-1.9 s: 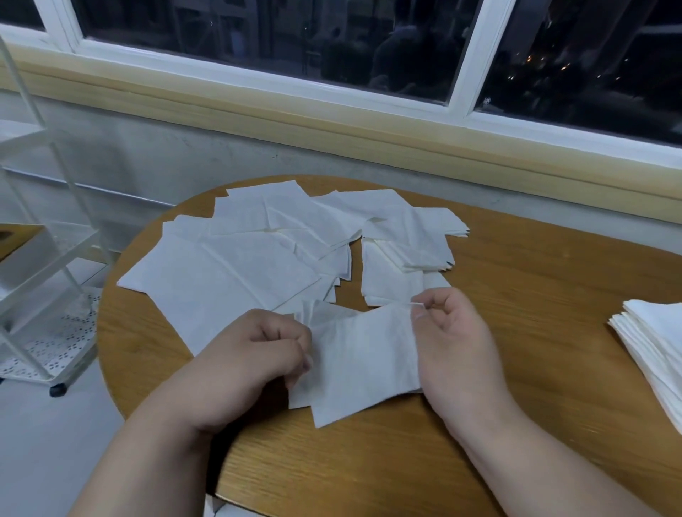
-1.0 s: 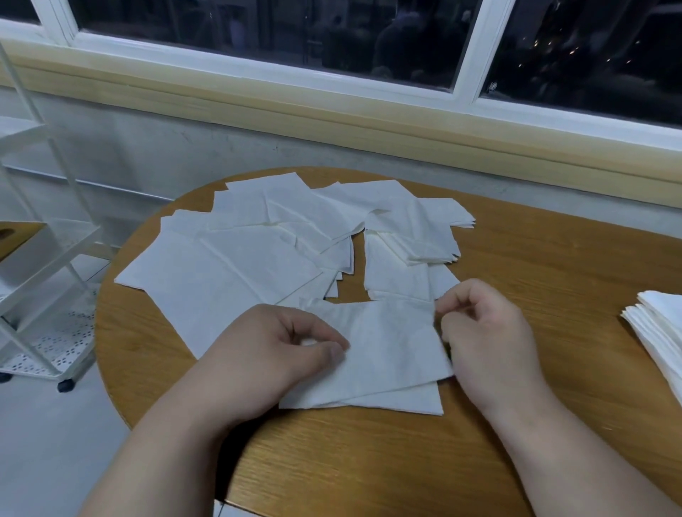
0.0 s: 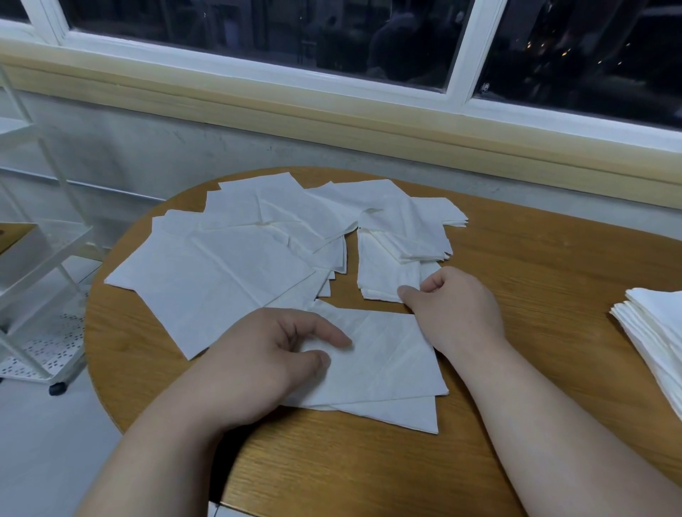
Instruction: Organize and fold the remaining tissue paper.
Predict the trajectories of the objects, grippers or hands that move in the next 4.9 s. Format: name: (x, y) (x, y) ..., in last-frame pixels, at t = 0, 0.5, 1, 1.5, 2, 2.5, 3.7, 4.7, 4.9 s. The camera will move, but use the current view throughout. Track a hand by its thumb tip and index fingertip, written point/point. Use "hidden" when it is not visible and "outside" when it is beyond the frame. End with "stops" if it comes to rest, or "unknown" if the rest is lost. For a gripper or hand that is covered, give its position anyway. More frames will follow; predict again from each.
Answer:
small stack of folded white tissues: (364, 384) (364, 383) (365, 384) (365, 382) (359, 390) (358, 390) (358, 381) (397, 365) (449, 382)
folded white tissue: (364, 356) (367, 355) (366, 356) (365, 354) (352, 387) hidden hidden hidden hidden
folded white tissue: (388, 272) (394, 271) (405, 273) (438, 283) (354, 321) (368, 353) (357, 364) (413, 365) (472, 383)
left hand: (326, 349)/(353, 340) (329, 349)/(355, 341) (329, 349)/(353, 340) (325, 344)/(355, 344) (285, 364)/(331, 372) (270, 367)/(269, 353) (328, 353)/(347, 342) (376, 348)/(395, 288) (435, 358)/(454, 289)
right hand: (399, 282)/(418, 293) (416, 285)/(424, 286) (437, 269)/(437, 271) (478, 265)/(484, 239) (418, 310)/(415, 270) (424, 343)/(396, 312) (409, 332)/(402, 299) (446, 374)/(448, 325) (514, 382)/(510, 345)

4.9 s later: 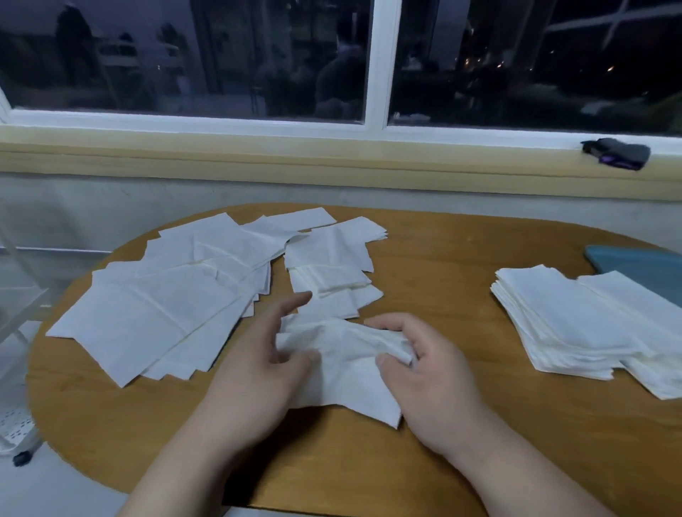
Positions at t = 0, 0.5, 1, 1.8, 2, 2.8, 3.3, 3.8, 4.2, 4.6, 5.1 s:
small stack of folded white tissues: (344, 368) (506, 327) (529, 308) (544, 301) stops
folded white tissue: (346, 362) (506, 328) (529, 306) (544, 298) stops
white tissue sheet: (328, 248) (328, 248) (328, 248) (328, 248) (328, 248) (328, 248) (413, 298) (446, 378) (474, 399) (475, 400) (461, 389)
left hand: (314, 347)/(316, 291) (501, 273)/(507, 218) (551, 264)/(554, 228) (395, 310)/(401, 299) (332, 321)/(336, 304) (331, 319)/(336, 304) (406, 375)/(393, 322) (453, 458)/(442, 407) (456, 462)/(452, 457) (442, 431)/(440, 421) (445, 447)/(431, 384)
right hand: (381, 356)/(363, 327) (594, 331)/(582, 304) (622, 304)/(606, 278) (462, 316)/(450, 314) (394, 301)/(387, 298) (373, 261)/(370, 268) (433, 339)/(435, 349) (514, 454)/(483, 415) (533, 486)/(489, 438) (518, 434)/(525, 450) (498, 399)/(490, 362)

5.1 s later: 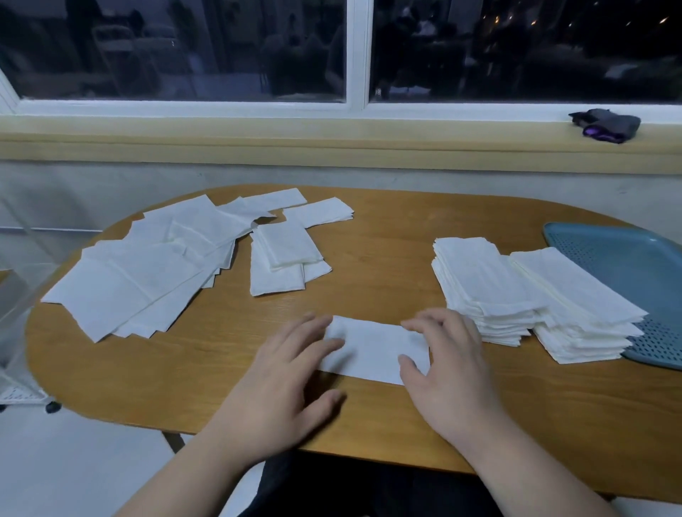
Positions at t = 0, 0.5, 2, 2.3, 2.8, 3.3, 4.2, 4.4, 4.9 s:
white tissue sheet: (373, 350) (366, 349) (294, 325) (301, 327) (301, 308) (307, 336) (290, 359) (302, 364) (302, 364)
folded white tissue: (288, 243) (288, 243) (288, 243) (278, 241) (302, 221) (313, 268) (299, 328) (307, 331) (303, 332)
left hand: (341, 393)/(340, 344) (341, 388)/(341, 361) (244, 324)/(283, 299) (253, 322)/(285, 299) (260, 312)/(280, 288) (253, 310)/(270, 313) (243, 297)/(245, 322) (245, 302)/(232, 324) (266, 324)/(285, 309)
right hand: (401, 358)/(399, 328) (382, 372)/(383, 381) (283, 263)/(282, 254) (288, 255)/(285, 257) (330, 207)/(322, 208) (349, 248)/(343, 236) (345, 299)/(336, 291) (347, 302)/(344, 272) (330, 309)/(326, 271)

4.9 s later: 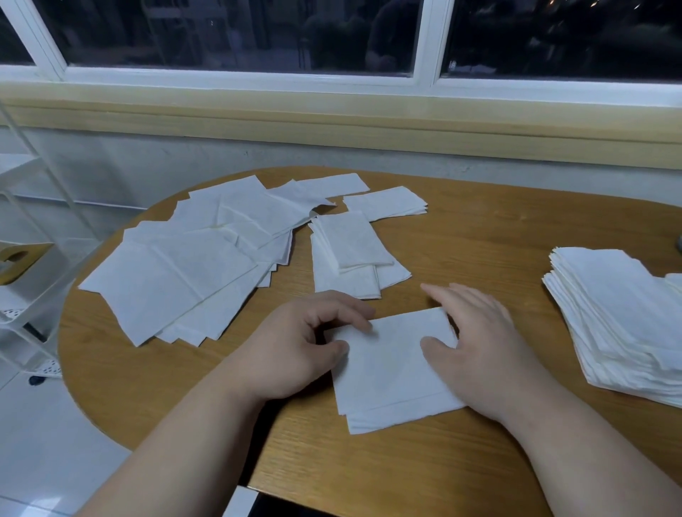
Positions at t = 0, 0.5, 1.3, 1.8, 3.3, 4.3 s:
white tissue sheet: (405, 414) (398, 367) (405, 386) (405, 386) (408, 373) (388, 364)
folded white tissue: (392, 360) (398, 329) (417, 314) (417, 342) (395, 355) (383, 341)
left hand: (342, 345)/(375, 331) (352, 331)/(358, 291) (354, 330)/(371, 289) (340, 298)/(336, 309) (364, 344)/(386, 331) (346, 327)/(371, 313)
right hand: (424, 331)/(417, 280) (433, 315)/(426, 314) (465, 301)/(443, 301) (449, 333)/(431, 326) (396, 321)/(378, 315) (361, 227)/(360, 236)

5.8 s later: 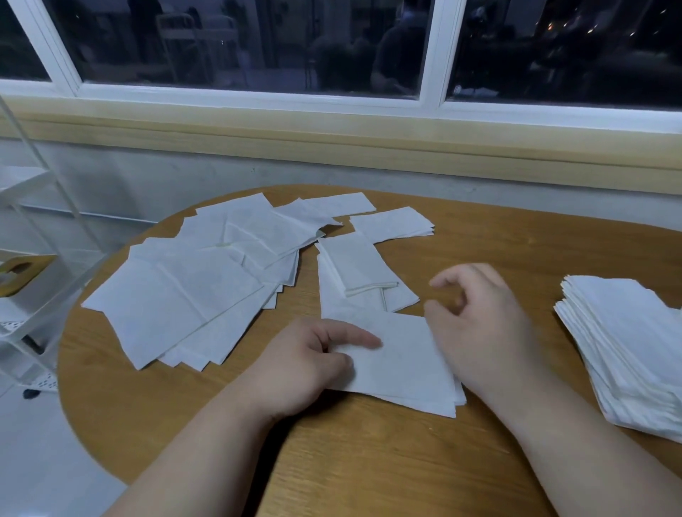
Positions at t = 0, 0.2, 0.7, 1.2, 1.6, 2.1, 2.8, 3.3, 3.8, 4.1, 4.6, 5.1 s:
white tissue sheet: (410, 401) (411, 408) (414, 408) (415, 409) (415, 409) (416, 409) (417, 411) (414, 405) (426, 405) (430, 408) (433, 420) (416, 430)
folded white tissue: (357, 261) (357, 261) (357, 261) (348, 256) (348, 256) (349, 257) (354, 258) (401, 229) (428, 343) (411, 346) (408, 364) (396, 371)
left hand: (348, 366)/(382, 346) (342, 364)/(381, 349) (349, 360)/(381, 351) (351, 358)/(383, 351) (353, 358)/(383, 349) (354, 357)/(383, 350) (354, 358)/(384, 351) (344, 358)/(379, 357) (328, 381)/(338, 382) (332, 382)/(384, 366) (348, 371)/(384, 353) (344, 358)/(371, 353)
right hand: (432, 298)/(428, 286) (359, 280)/(361, 263) (346, 286)/(351, 281) (348, 287)/(351, 282) (349, 287)/(351, 286) (351, 279)/(358, 282) (360, 270)/(363, 268) (445, 188)/(438, 199) (496, 300)/(486, 311) (469, 297)/(463, 310) (471, 321)/(466, 339) (429, 302)/(429, 297)

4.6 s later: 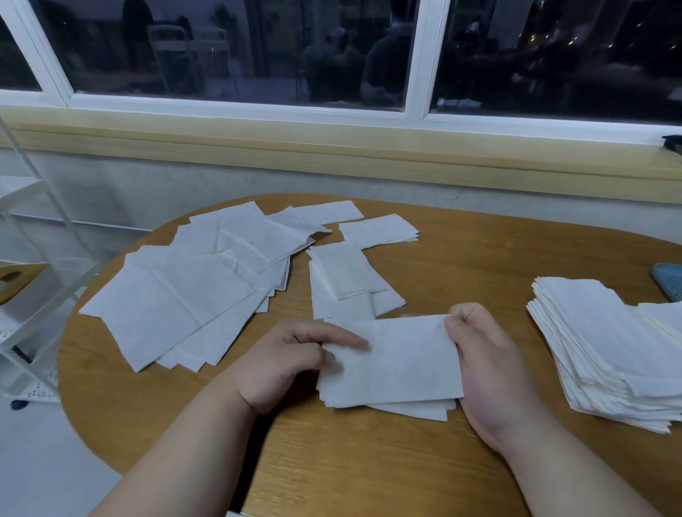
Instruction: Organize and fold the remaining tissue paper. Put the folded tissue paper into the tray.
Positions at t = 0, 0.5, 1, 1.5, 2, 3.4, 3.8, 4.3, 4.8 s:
white tissue sheet: (413, 410) (398, 420) (391, 412) (392, 413) (397, 389) (392, 424) (469, 416) (620, 339) hidden
folded white tissue: (391, 360) (379, 367) (373, 363) (374, 363) (376, 353) hidden hidden hidden hidden
folded white tissue: (347, 270) (347, 270) (347, 270) (336, 266) (413, 297) (381, 379) (472, 375) (646, 319) (636, 328)
left hand: (334, 366)/(368, 350) (332, 356)/(357, 351) (328, 353)/(357, 346) (327, 353)/(355, 346) (334, 342)/(352, 347) (331, 352)/(363, 357) (415, 336)/(442, 309) (578, 260)/(614, 253) (571, 284)/(588, 290)
right hand: (448, 319)/(442, 336) (410, 303)/(409, 298) (332, 292)/(338, 290) (347, 267)/(350, 278) (467, 266)/(467, 276) (409, 347)/(409, 309) (515, 359)/(512, 353) outside outside

